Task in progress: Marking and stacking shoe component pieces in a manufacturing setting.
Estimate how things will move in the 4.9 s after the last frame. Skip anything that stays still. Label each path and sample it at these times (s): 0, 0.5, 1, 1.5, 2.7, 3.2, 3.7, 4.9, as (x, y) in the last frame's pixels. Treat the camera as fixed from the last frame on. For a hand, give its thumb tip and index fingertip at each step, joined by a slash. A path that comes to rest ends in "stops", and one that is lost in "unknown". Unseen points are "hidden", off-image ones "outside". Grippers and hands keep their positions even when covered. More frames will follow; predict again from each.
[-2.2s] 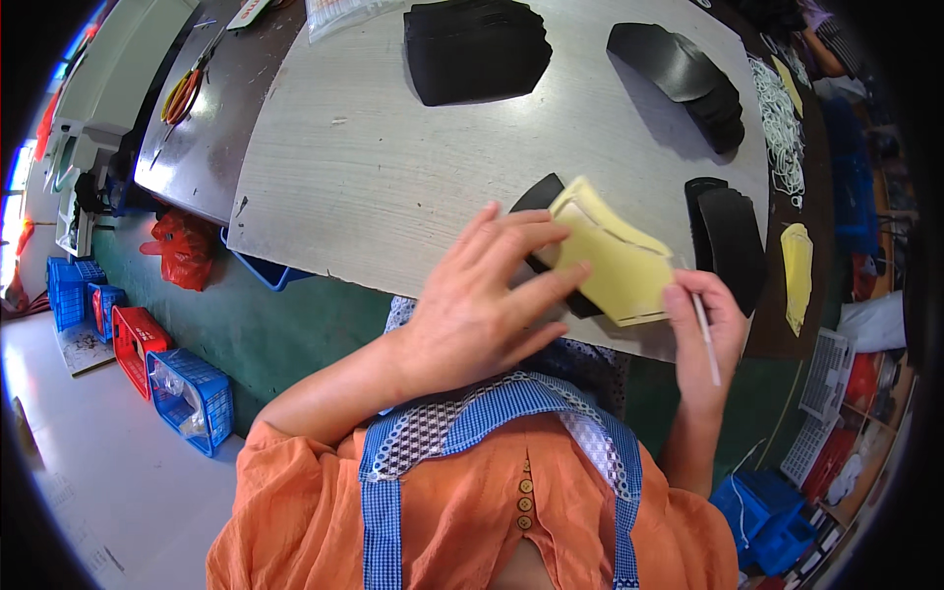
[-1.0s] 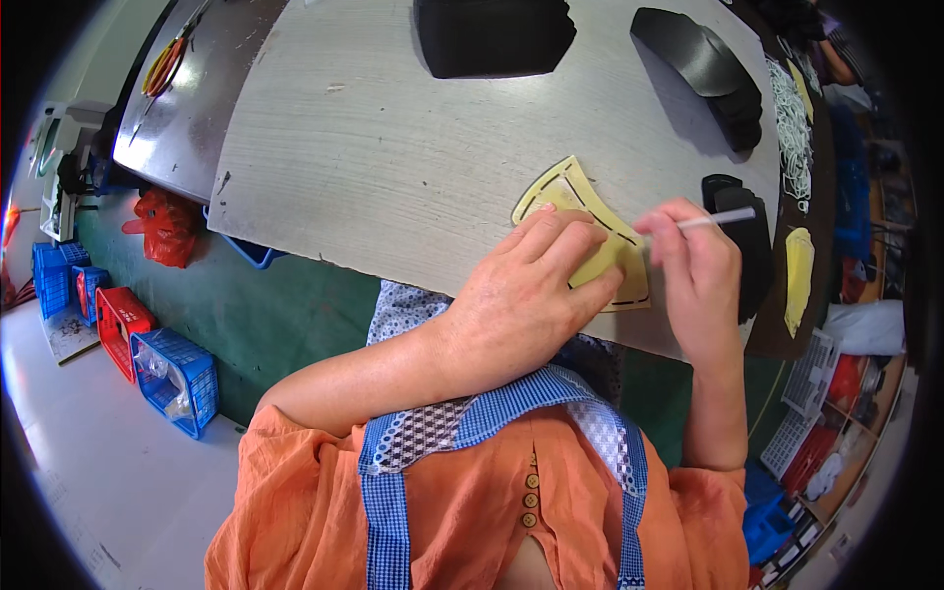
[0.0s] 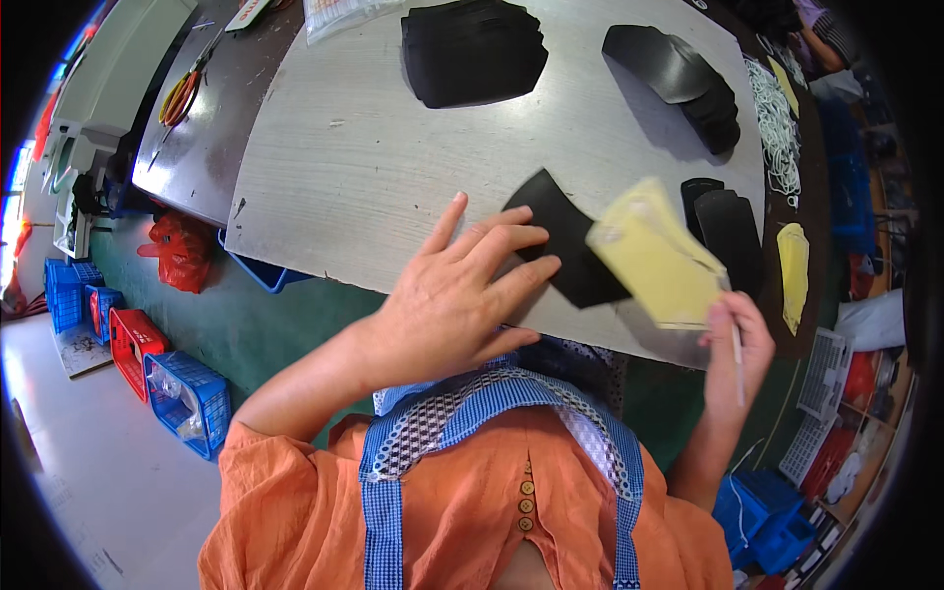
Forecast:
yellow slotted template: (658, 258) (573, 251) (526, 221) (574, 243) (568, 247) (520, 210) (561, 245) (578, 246)
thin white marking pen: (736, 351) (653, 314) (577, 165) (685, 299) (656, 305) (591, 200) (679, 232) (675, 310)
black shoe piece: (568, 243) hidden hidden hidden (722, 241) (722, 241) (722, 241) hidden
black shoe piece: hidden hidden hidden hidden (507, 202) hidden hidden (731, 243)
left hand: (521, 323)/(554, 249) (577, 325)/(610, 281) (569, 329)/(601, 301) (570, 306)/(596, 274) (580, 326)/(609, 277) (569, 324)/(596, 290) (565, 310)/(587, 277) (573, 324)/(608, 276)
right hand: (713, 305)/(707, 299) (628, 287)/(640, 268) (543, 182)/(546, 190) (623, 286)/(618, 293) (624, 282)/(636, 266) (550, 196)/(550, 199) (634, 233)/(628, 248) (641, 276)/(645, 267)

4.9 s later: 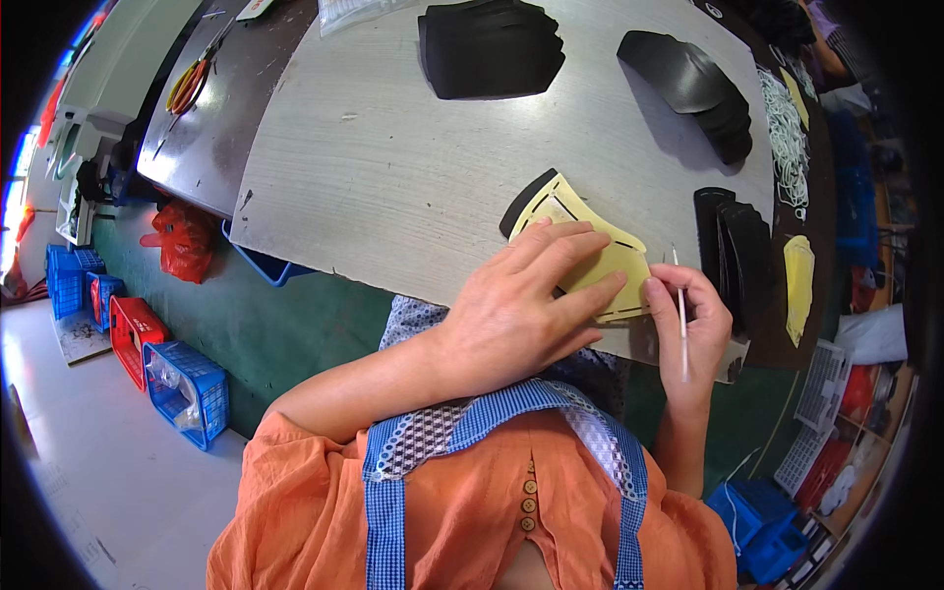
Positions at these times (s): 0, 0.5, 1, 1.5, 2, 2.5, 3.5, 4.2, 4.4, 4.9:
yellow slotted template: (590, 251) (572, 241) (553, 211) (597, 248) (769, 256) (568, 241) (563, 229) (698, 229) (761, 255) (562, 236)
thin white marking pen: (683, 319) (691, 268) (625, 165) (712, 296) (793, 338) (663, 296) (637, 200) (755, 316) (788, 346) (652, 292)
black shoe piece: (524, 201) hidden hidden hidden (730, 248) (730, 248) (730, 248) hidden hidden hidden
black shoe piece: hidden hidden hidden hidden (520, 109) (510, 174) hidden (728, 226) (728, 248) (728, 248)
black shoe piece: hidden hidden hidden hidden hidden (488, 46) (488, 46) (488, 46) (538, 136) hidden
left hand: (582, 329)/(620, 282) (581, 314)/(607, 276) (578, 317)/(594, 292) (579, 296)/(615, 251) (498, 223)/(508, 125) (582, 318)/(610, 267) (569, 308)/(593, 275) (539, 195)/(547, 95) (504, 246)/(520, 154) (577, 309)/(598, 260)
right hand: (651, 283)/(655, 274) (652, 234)/(656, 225) (586, 171)/(581, 190) (667, 284)/(650, 290) (787, 311)/(785, 308) (626, 276)/(635, 255) (605, 203)/(604, 220) (734, 284)/(737, 284) (776, 309)/(773, 308) (622, 266)/(632, 248)

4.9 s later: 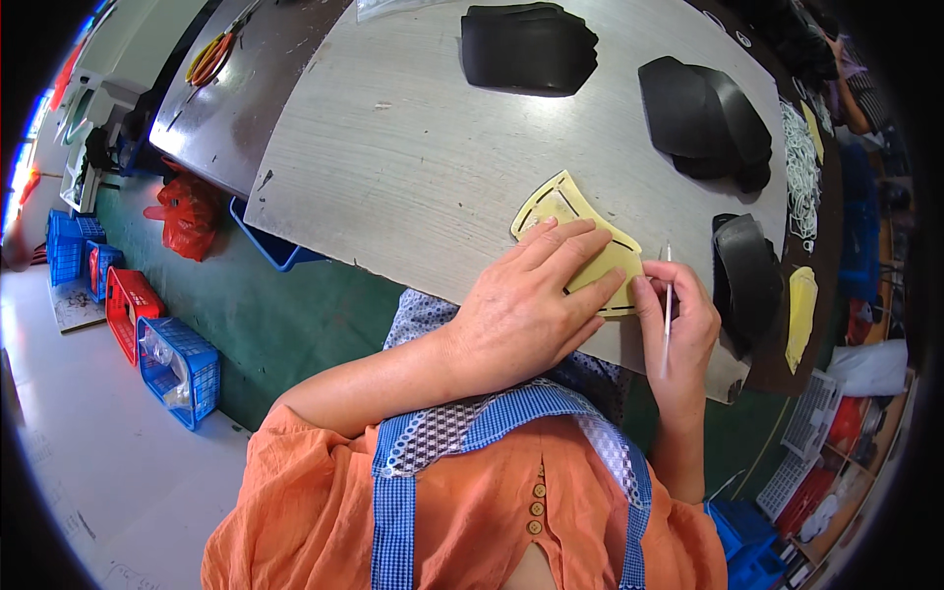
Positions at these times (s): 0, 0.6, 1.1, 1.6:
yellow slotted template: (587, 248) (575, 225) (601, 253) (721, 258)
thin white marking pen: (667, 310) (618, 136) (673, 318) (758, 349)
left hand: (596, 321)/(623, 275) (586, 320)/(599, 292) (594, 306)/(611, 275) (480, 79)/(481, 16)
right hand: (641, 282)/(651, 265) (581, 155)/(579, 169) (650, 299)/(639, 305) (750, 308)/(752, 313)

